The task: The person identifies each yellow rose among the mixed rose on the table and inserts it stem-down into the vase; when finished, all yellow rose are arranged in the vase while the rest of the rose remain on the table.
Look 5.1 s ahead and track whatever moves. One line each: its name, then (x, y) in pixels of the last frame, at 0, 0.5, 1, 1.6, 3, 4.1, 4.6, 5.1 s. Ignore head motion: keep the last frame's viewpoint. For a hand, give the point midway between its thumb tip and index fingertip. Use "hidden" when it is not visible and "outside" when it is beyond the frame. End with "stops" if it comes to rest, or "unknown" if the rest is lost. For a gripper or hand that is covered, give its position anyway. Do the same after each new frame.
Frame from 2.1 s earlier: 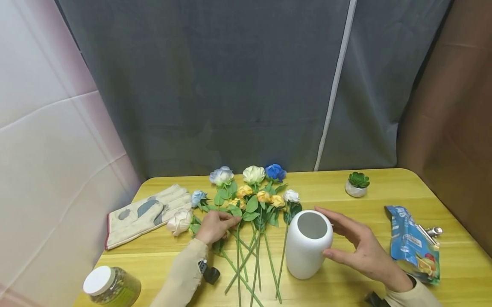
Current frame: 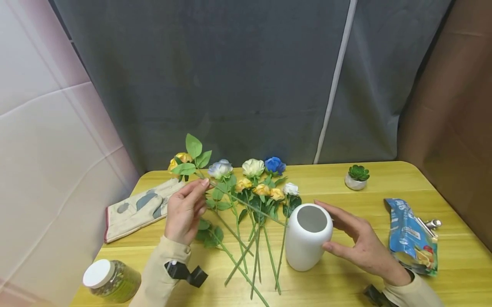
yellow rose: (218, 188) (219, 183) (236, 180) (248, 176) (287, 181) (312, 204) stops
left hand: (198, 181) (199, 178) (218, 176) (234, 174) (278, 184) (294, 203) (283, 198) (245, 201)

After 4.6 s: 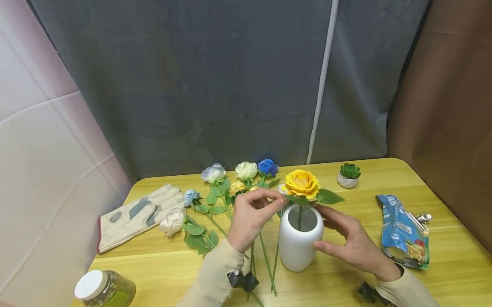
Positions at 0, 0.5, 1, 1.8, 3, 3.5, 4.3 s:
yellow rose: (238, 189) (238, 189) (238, 189) (246, 217) (233, 195) (232, 192) (217, 169)
left hand: (275, 199) (238, 204) (233, 215) (236, 212) (225, 191) (223, 188) (207, 168)

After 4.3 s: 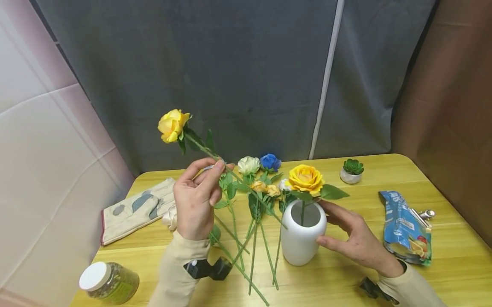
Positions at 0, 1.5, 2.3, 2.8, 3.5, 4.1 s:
yellow rose: (221, 164) (274, 175) (292, 186) stops
left hand: (211, 163) (269, 180) (285, 196) (286, 200) (260, 190) (247, 202)

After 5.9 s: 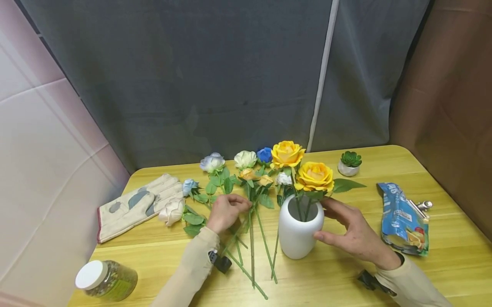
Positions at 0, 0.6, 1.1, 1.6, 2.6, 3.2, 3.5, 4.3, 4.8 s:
yellow rose: (250, 212) (251, 212) (254, 213) (256, 207) (233, 188) (213, 172) (206, 167) (251, 167) (269, 173)
left hand: (239, 203) (239, 205) (240, 206) (240, 198) (219, 181) (194, 171) (193, 167) (240, 169) (260, 176)

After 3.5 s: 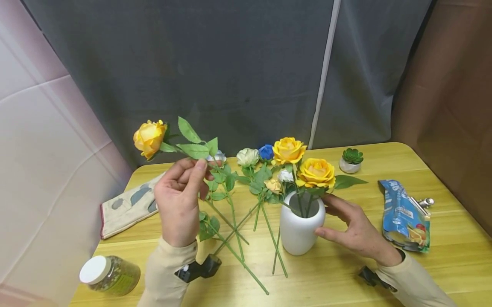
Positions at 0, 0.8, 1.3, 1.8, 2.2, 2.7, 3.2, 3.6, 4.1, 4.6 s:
yellow rose: (208, 164) (252, 164) (271, 170) (289, 184) stops
left hand: (195, 164) (241, 166) (261, 173) (279, 190) (280, 195) (277, 196) (244, 199) (242, 206) (246, 206) (242, 204)

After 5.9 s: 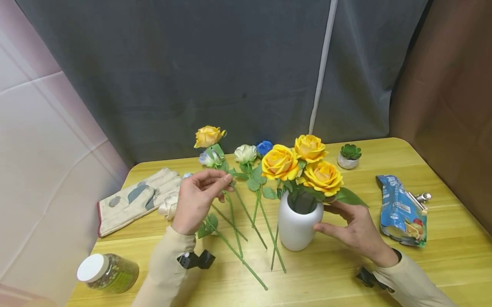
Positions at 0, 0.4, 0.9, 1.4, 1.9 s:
yellow rose: (231, 184) (204, 173) (194, 167) (230, 168) (256, 172)
left hand: (220, 176) (193, 170) (186, 166) (219, 169) (245, 174)

